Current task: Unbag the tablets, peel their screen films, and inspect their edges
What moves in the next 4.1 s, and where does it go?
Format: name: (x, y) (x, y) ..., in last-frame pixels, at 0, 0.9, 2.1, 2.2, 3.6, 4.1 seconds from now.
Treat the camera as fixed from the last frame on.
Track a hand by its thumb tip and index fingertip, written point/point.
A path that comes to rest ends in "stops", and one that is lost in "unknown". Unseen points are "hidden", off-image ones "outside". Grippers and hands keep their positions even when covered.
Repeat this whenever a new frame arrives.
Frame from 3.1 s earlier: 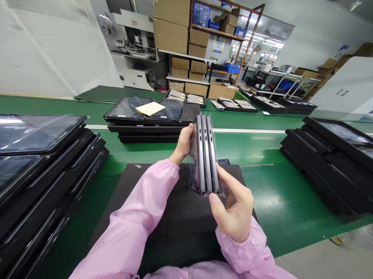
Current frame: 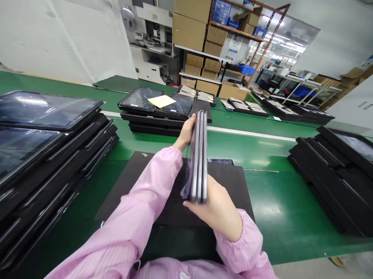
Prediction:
stack of three gray tablets in clear bags: (198, 158) (195, 159) (197, 166) (197, 166) (200, 178) (202, 184)
left hand: (196, 109)/(201, 121) (190, 111)/(196, 120) (190, 109)/(196, 120) (193, 111)/(197, 122) (201, 122)/(210, 127) (206, 129)/(214, 132)
right hand: (191, 202)/(190, 186) (201, 198)/(193, 161) (195, 205)/(197, 159) (198, 204)/(198, 158) (195, 189)/(205, 155) (202, 187)/(205, 156)

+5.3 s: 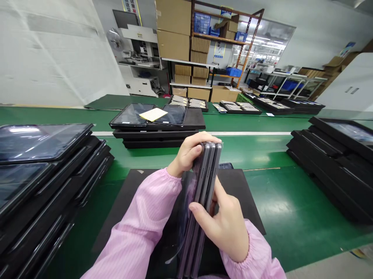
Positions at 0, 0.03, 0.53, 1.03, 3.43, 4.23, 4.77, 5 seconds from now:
stack of three gray tablets in clear bags: (200, 206) (200, 206) (197, 205) (193, 207) (198, 182) (204, 187) (206, 187) (206, 184)
left hand: (202, 148)/(221, 146) (202, 147)/(221, 146) (198, 143)/(216, 143) (189, 144)/(207, 145) (196, 119)/(191, 141) (200, 125)/(195, 148) stops
right hand: (190, 198)/(201, 166) (190, 197)/(200, 167) (191, 195)/(198, 165) (202, 192)/(196, 161) (204, 222)/(206, 173) (205, 223)/(210, 179) (211, 217)/(210, 178) (205, 221)/(209, 179)

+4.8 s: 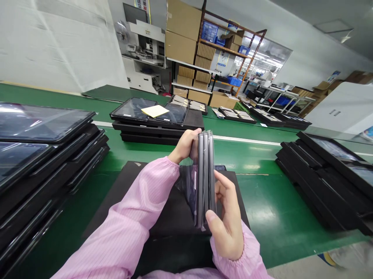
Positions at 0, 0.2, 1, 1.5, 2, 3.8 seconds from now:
stack of three gray tablets in clear bags: (204, 181) (204, 178) (202, 177) (203, 194) (207, 202) (188, 175)
right hand: (207, 206)/(210, 172) (202, 209)/(209, 173) (207, 206)/(209, 169) (211, 208)/(215, 183) (216, 209)/(219, 191) (183, 219)/(190, 173)

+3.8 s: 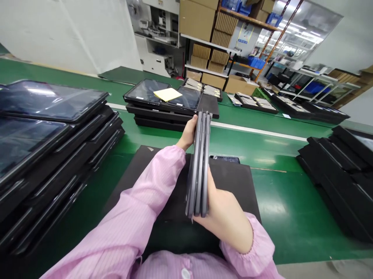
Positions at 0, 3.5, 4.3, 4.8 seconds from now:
stack of three gray tablets in clear bags: (199, 165) (195, 170) (198, 182) (199, 188)
right hand: (193, 209)/(202, 163) (201, 196)/(198, 186) (188, 226)/(207, 210) (188, 238)/(208, 214)

